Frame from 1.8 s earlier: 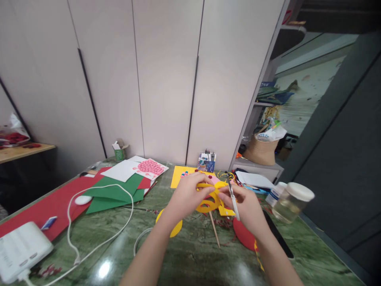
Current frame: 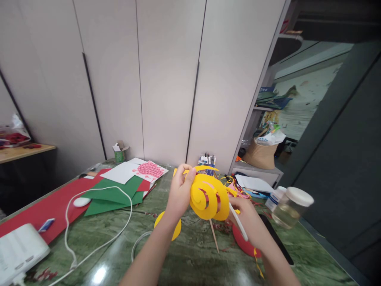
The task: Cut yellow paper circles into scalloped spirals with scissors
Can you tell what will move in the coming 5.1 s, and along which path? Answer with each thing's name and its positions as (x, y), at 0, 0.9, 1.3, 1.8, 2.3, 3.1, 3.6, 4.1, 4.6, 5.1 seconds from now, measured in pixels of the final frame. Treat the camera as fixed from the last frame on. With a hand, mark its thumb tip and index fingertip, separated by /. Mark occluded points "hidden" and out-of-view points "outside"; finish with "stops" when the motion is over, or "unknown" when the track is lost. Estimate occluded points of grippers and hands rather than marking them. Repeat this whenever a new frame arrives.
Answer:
yellow paper spiral: (208, 196) (202, 198) (197, 197) (194, 202) (189, 205) (177, 218) (179, 215) (184, 208) (191, 206) (196, 204)
white-handled scissors: (233, 212) (229, 205) (229, 206) (230, 209) (229, 212) (232, 225) (231, 224) (226, 215) (226, 210) (224, 210)
left hand: (196, 168)/(194, 175) (195, 171)/(192, 175) (193, 173)/(193, 179) (196, 176)/(195, 181) (193, 180)/(191, 185) (192, 192)/(190, 198) (192, 189)/(189, 195) (193, 180)/(190, 185) (196, 179)/(194, 184) (198, 178)/(196, 184)
right hand: (220, 208)/(227, 220) (217, 210)/(229, 224) (220, 212)/(231, 228) (222, 215)/(231, 231) (221, 220)/(235, 234) (224, 235)/(243, 245) (223, 235)/(240, 244) (223, 227)/(226, 240) (226, 217)/(218, 233) (224, 217)/(218, 232)

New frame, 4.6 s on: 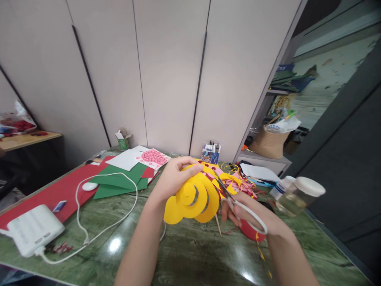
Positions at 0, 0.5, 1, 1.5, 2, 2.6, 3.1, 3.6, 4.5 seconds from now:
yellow paper spiral: (196, 195) (202, 194) (206, 194) (205, 194) (208, 194) (202, 194) (192, 200) (183, 208) (181, 212)
white-handled scissors: (233, 200) (232, 199) (233, 198) (233, 197) (233, 195) (235, 198) (235, 203) (236, 212) (234, 215)
left hand: (202, 167)/(200, 173) (205, 167)/(202, 173) (206, 166)/(203, 172) (205, 166)/(202, 172) (207, 165)/(202, 172) (204, 166)/(204, 171) (201, 173)/(200, 180) (200, 184)/(198, 192) (200, 190)/(197, 198)
right hand: (234, 208)/(224, 222) (232, 208)/(224, 221) (232, 205)/(226, 219) (230, 201)/(227, 217) (229, 198)/(229, 216) (231, 202)/(232, 218) (229, 214)/(240, 225) (231, 226)/(238, 232) (228, 228)/(244, 236)

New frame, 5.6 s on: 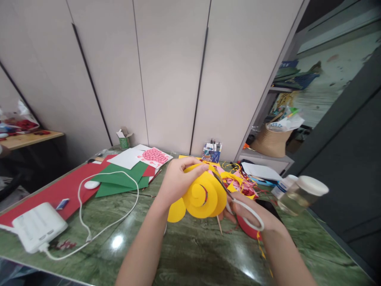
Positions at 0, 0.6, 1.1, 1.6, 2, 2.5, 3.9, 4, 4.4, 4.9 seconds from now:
yellow paper spiral: (203, 194) (207, 195) (200, 199) (192, 203) (190, 202) (190, 196) (179, 208) (179, 208) (192, 197) (206, 193)
white-handled scissors: (233, 199) (234, 196) (232, 198) (231, 203) (233, 207) (232, 201) (233, 213) (233, 213) (230, 202) (234, 197)
left hand: (206, 166)/(206, 172) (211, 168)/(210, 174) (207, 170)/(207, 176) (205, 176)/(202, 184) (203, 180)/(201, 186) (201, 173)/(198, 181) (199, 189)/(197, 194) (199, 190)/(196, 196) (204, 174)/(201, 180) (211, 167)/(211, 172)
right hand: (237, 207)/(227, 221) (231, 201)/(235, 217) (232, 205)/(232, 220) (224, 212)/(239, 224) (226, 218)/(239, 225) (225, 210)/(233, 220) (227, 226)/(241, 234) (228, 226)/(242, 234) (229, 212)/(228, 222) (234, 202)/(234, 218)

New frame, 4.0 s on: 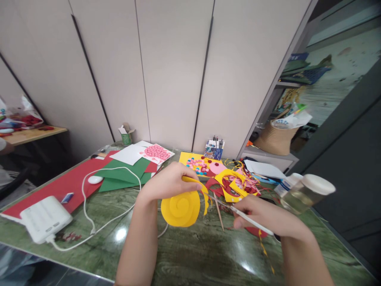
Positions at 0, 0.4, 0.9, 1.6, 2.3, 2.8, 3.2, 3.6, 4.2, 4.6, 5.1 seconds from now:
yellow paper spiral: (182, 204) (195, 194) (210, 189) (206, 191) (195, 195) (194, 189) (189, 195) (185, 199) (180, 206) (177, 207) (189, 196)
white-handled scissors: (236, 211) (233, 199) (238, 195) (235, 193) (232, 198) (233, 199) (233, 203) (234, 206) (233, 212) (231, 213) (232, 203)
left hand: (202, 186)/(199, 192) (208, 170)/(205, 176) (216, 164)/(214, 169) (214, 165)/(212, 171) (208, 170)/(204, 178) (203, 170)/(201, 177) (202, 171)/(199, 181) (202, 177)/(197, 185) (199, 188)/(198, 194) (198, 192)/(197, 198) (204, 173)/(200, 181)
right hand: (231, 223)/(245, 231) (233, 210)/(231, 219) (238, 200)/(238, 216) (234, 198)/(231, 213) (230, 206)/(234, 221) (227, 208)/(238, 220) (225, 212)/(237, 223) (227, 217)/(239, 226) (227, 226)/(237, 232) (225, 231)/(239, 234) (227, 214)/(233, 224)

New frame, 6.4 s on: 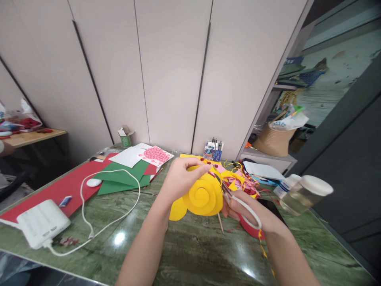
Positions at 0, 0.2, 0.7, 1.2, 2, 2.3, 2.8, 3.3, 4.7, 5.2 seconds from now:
yellow paper spiral: (203, 193) (201, 194) (195, 197) (197, 183) (197, 188) (193, 193) (187, 199) (184, 203) (190, 196) (207, 188)
white-handled scissors: (231, 196) (231, 197) (229, 200) (228, 194) (230, 196) (230, 200) (232, 207) (231, 210) (232, 206) (233, 196)
left hand: (210, 167)/(205, 175) (210, 167)/(206, 175) (206, 171)/(203, 180) (203, 167)/(204, 164) (203, 165)/(203, 165) (200, 171)/(203, 170) (201, 178)/(202, 179) (199, 184)/(203, 185) (202, 177)/(205, 178) (211, 166)/(211, 162)
right hand: (229, 200)/(226, 217) (229, 201)/(226, 218) (228, 206)/(231, 224) (224, 199)/(227, 216) (228, 202)/(230, 219) (225, 207)/(233, 222) (225, 218)/(237, 228) (225, 221)/(238, 230) (226, 216)/(233, 226) (234, 203)/(230, 221)

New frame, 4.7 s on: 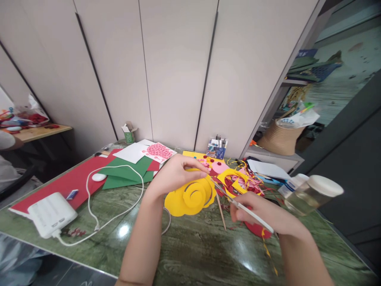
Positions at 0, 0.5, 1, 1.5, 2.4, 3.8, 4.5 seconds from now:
yellow paper spiral: (194, 193) (212, 186) (213, 188) (213, 186) (206, 186) (187, 203) (182, 208)
white-handled scissors: (238, 204) (239, 194) (239, 193) (238, 191) (240, 193) (237, 210) (233, 215)
left hand: (207, 174)/(209, 175) (217, 164)/(216, 159) (219, 165)/(217, 164) (217, 163)/(218, 160) (214, 164)/(212, 162) (205, 187)/(209, 188) (199, 198)/(205, 201)
right hand: (232, 215)/(237, 224) (240, 201)/(234, 219) (237, 199)/(240, 219) (236, 196)/(230, 213) (235, 200)/(238, 215) (232, 222)/(244, 230) (229, 231)/(246, 234)

